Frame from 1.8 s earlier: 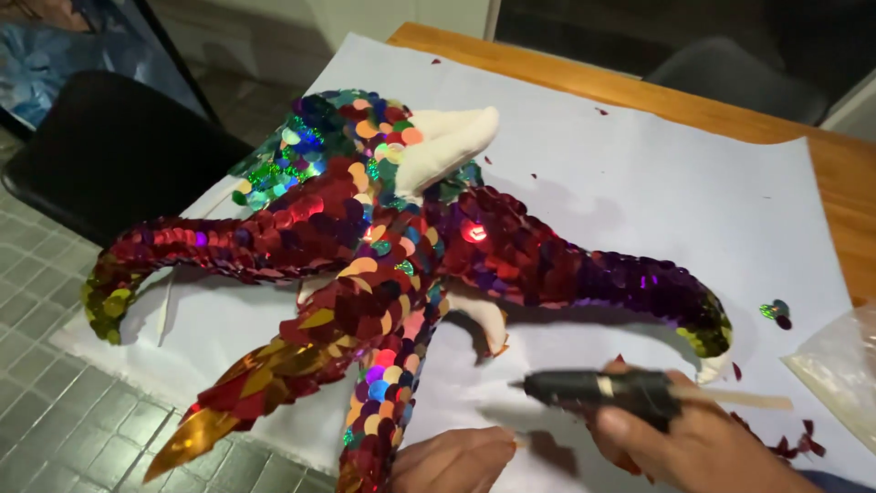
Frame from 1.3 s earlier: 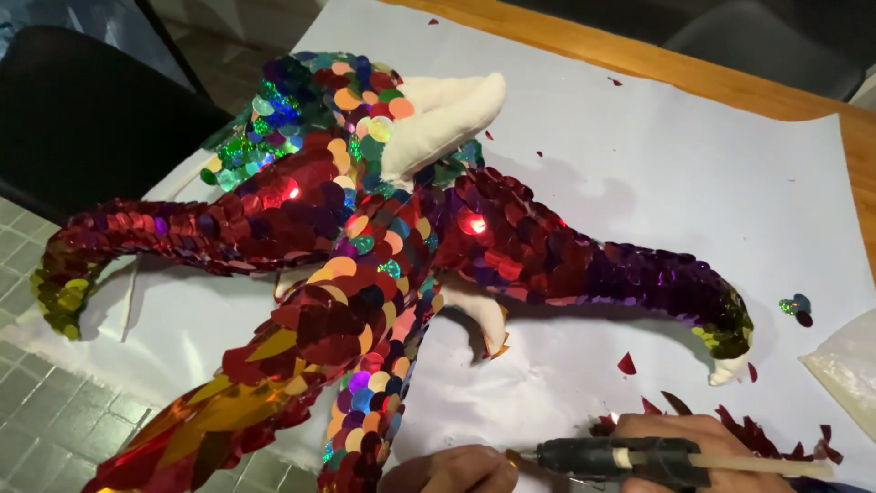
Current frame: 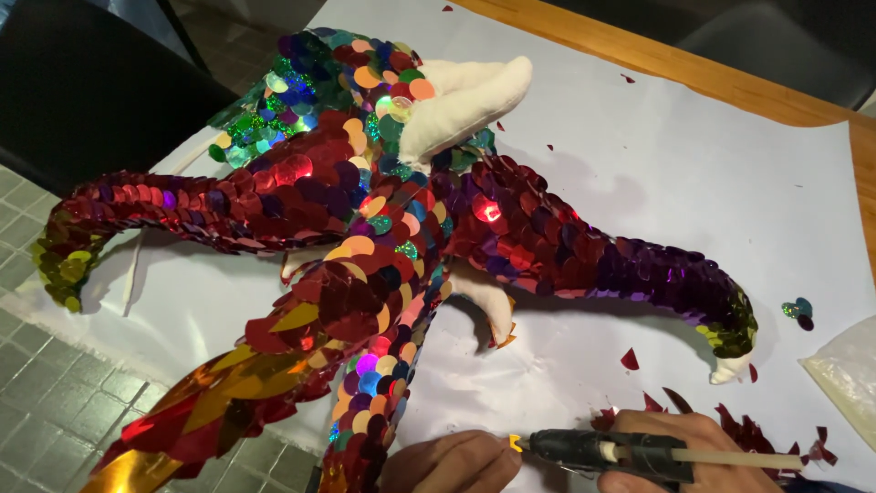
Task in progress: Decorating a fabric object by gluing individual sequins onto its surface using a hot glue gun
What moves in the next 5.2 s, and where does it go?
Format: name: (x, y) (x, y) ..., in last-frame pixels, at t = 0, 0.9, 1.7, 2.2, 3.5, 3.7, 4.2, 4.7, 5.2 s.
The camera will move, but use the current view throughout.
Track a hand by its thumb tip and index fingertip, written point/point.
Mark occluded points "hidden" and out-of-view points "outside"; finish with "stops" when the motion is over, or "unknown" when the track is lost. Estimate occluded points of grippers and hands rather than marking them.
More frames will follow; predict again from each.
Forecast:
black hot glue gun: (612, 453) (613, 454) (610, 456) (621, 438) (594, 426) stops
gold sequin piece: (515, 442) (513, 444) (512, 445) (515, 442) (511, 449) (513, 450) (507, 384) (456, 289) (457, 290)
left hand: (501, 467)/(515, 456) (504, 484)/(514, 453) (499, 484)/(514, 456) (498, 481)/(505, 450) (503, 456)/(507, 471) (479, 449)/(506, 480) outside/(494, 453) (328, 480)/(333, 462) (431, 437)/(367, 384)
right hand: (588, 449)/(646, 482) (591, 464)/(636, 476) (589, 480)/outside (636, 438)/(625, 400) (551, 490)/(532, 457) (553, 487)/(527, 453) (511, 396)/(516, 401) (471, 297)/(466, 319) (476, 298)/(467, 322)

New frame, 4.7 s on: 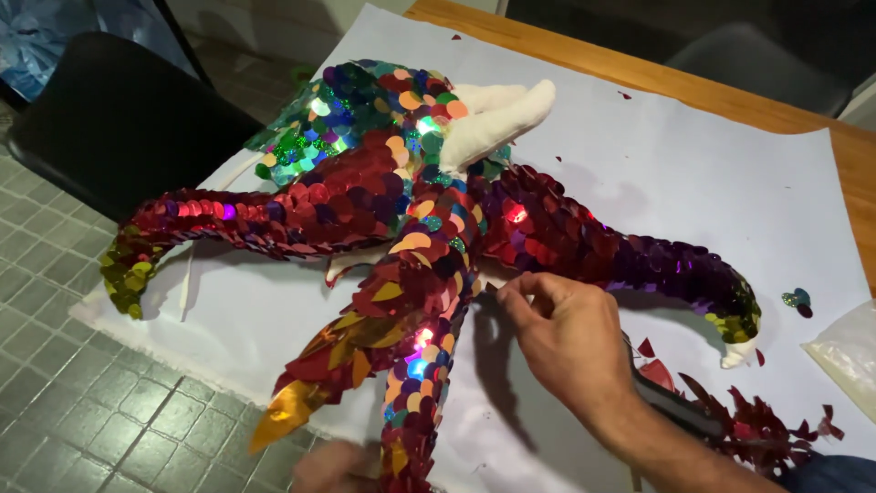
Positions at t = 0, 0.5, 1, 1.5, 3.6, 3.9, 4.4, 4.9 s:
black hot glue gun: (654, 394) (654, 394) (654, 394) (654, 394) (745, 412) outside outside outside
left hand: (375, 470)/(378, 454) (475, 421)/(416, 374) (459, 412)/(409, 400) (430, 427)/(462, 414) (608, 464)/(612, 462) (657, 445)/(643, 425) (643, 416)/(656, 411) (664, 415)/(667, 415)
right hand: (507, 292)/(503, 312) (510, 293)/(504, 315) (502, 285)/(501, 298) (505, 321)/(501, 293) (765, 459)/(712, 373) (831, 441)/(847, 393) (845, 451)/(859, 405) (837, 421)/(844, 385)

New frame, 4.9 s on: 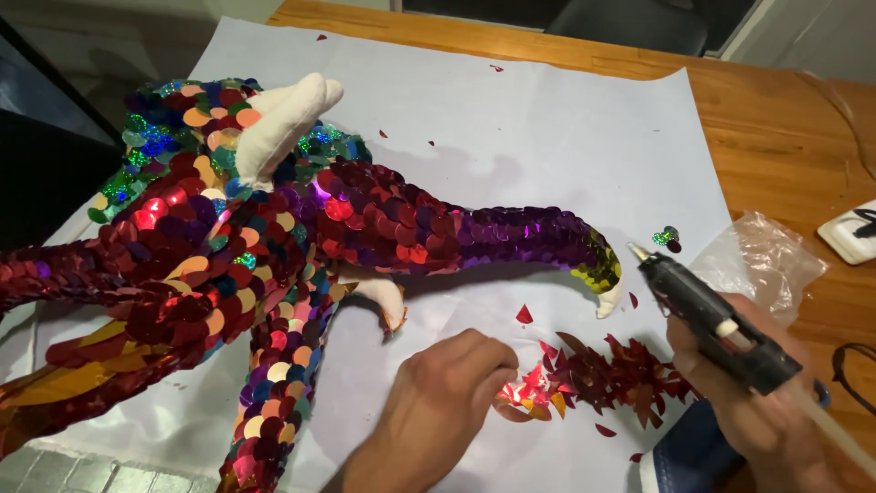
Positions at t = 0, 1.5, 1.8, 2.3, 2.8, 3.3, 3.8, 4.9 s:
black hot glue gun: (719, 326) (810, 280) (801, 279) (751, 302) (705, 326) (592, 410) (569, 417) (543, 350)
red sequin piece: hidden hidden hidden hidden (550, 365) (466, 407) (465, 406) (453, 399)
left hand: (509, 375)/(510, 374) (545, 360)/(544, 349) (569, 367)/(581, 375) (544, 385)/(552, 365) (529, 368)/(545, 371) (452, 433)/(464, 424) (454, 419)/(462, 420) (452, 404)/(449, 421)
right hand: (677, 344)/(679, 309) (777, 302)/(726, 281) (767, 304)/(757, 249) (726, 322)/(680, 298) (690, 352)/(660, 346) (600, 438)/(584, 424) (562, 442)/(573, 429) (577, 384)/(557, 322)

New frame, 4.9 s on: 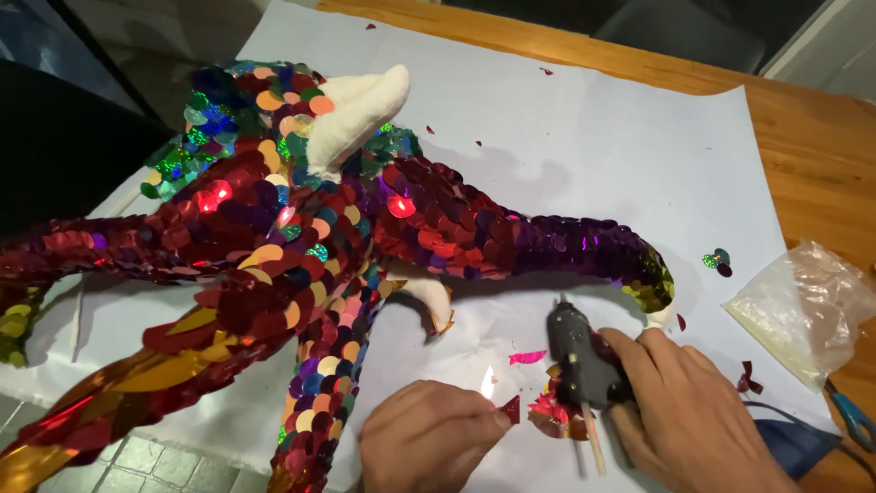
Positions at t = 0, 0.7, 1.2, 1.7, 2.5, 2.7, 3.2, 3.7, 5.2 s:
sequin-covered fabric headpiece: (308, 216) (308, 216) (308, 216) (308, 216) (298, 208) (323, 208) (314, 207) (313, 206) (283, 201)
black hot glue gun: (586, 363) (563, 354) stops
red sequin piece: (511, 409) (497, 400) (494, 407) (396, 285) hidden hidden hidden hidden hidden
left hand: (510, 415)/(506, 432) (500, 402)/(488, 407) (497, 415)/(494, 396) outside/(353, 448) (358, 437)/(291, 336) (353, 415)/(328, 332) (364, 431)/(311, 341) (364, 428)/(312, 341) (343, 395)/(290, 277)
right hand: (619, 401)/(603, 336) (532, 404)/(524, 384) (500, 405)/(508, 424) (412, 279)/(401, 307) (402, 276)/(393, 298) (404, 280)/(393, 302) (402, 283)/(399, 293) (400, 317)/(405, 277) (430, 318)/(400, 264)

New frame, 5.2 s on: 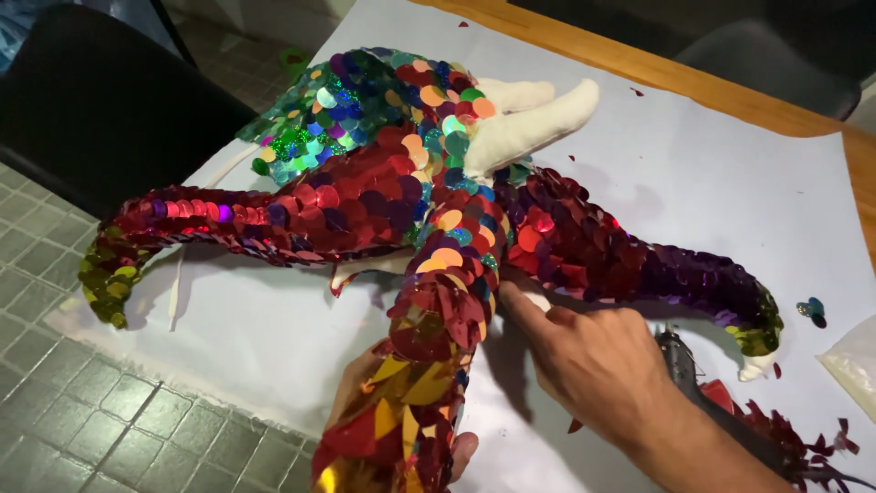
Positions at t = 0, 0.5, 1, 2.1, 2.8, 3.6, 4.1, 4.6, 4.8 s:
black hot glue gun: (691, 383) (691, 383) (700, 404) outside outside outside outside outside (786, 486)
right hand: (535, 341)/(509, 281) (797, 377)/(832, 390) (726, 459)/(708, 376) outside outside outside outside outside/(761, 480) outside/(755, 477)

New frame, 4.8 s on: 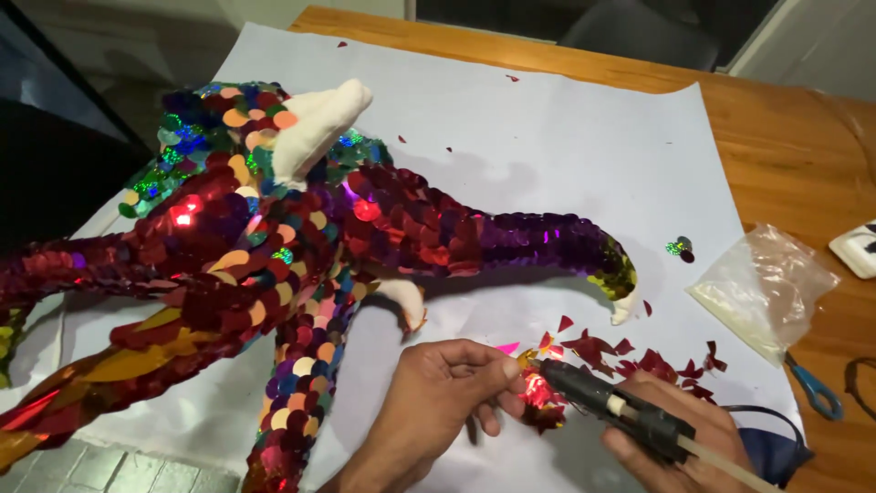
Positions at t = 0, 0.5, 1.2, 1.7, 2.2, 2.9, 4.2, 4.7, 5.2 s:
black hot glue gun: (619, 408) (586, 408) (577, 401) (532, 332) (520, 331) (520, 331) (520, 331) (520, 331) hidden
gold sequin piece: (526, 360) (502, 360) (490, 358) (481, 367) (486, 398) (482, 400) hidden (376, 297) (374, 267)
left hand: (519, 365)/(519, 382) (496, 369)/(499, 378) (484, 364)/(490, 380) (474, 377)/(478, 379) (479, 409)/(474, 406) (451, 419)/(455, 408) unknown
right hand: (608, 430)/(615, 408) (574, 425)/(579, 415) (564, 422)/(580, 418) (566, 369)/(549, 307) (531, 395)/(528, 399) (506, 393)/(515, 410) (381, 273)/(382, 297) (386, 299)/(386, 304) (406, 263)/(385, 280)

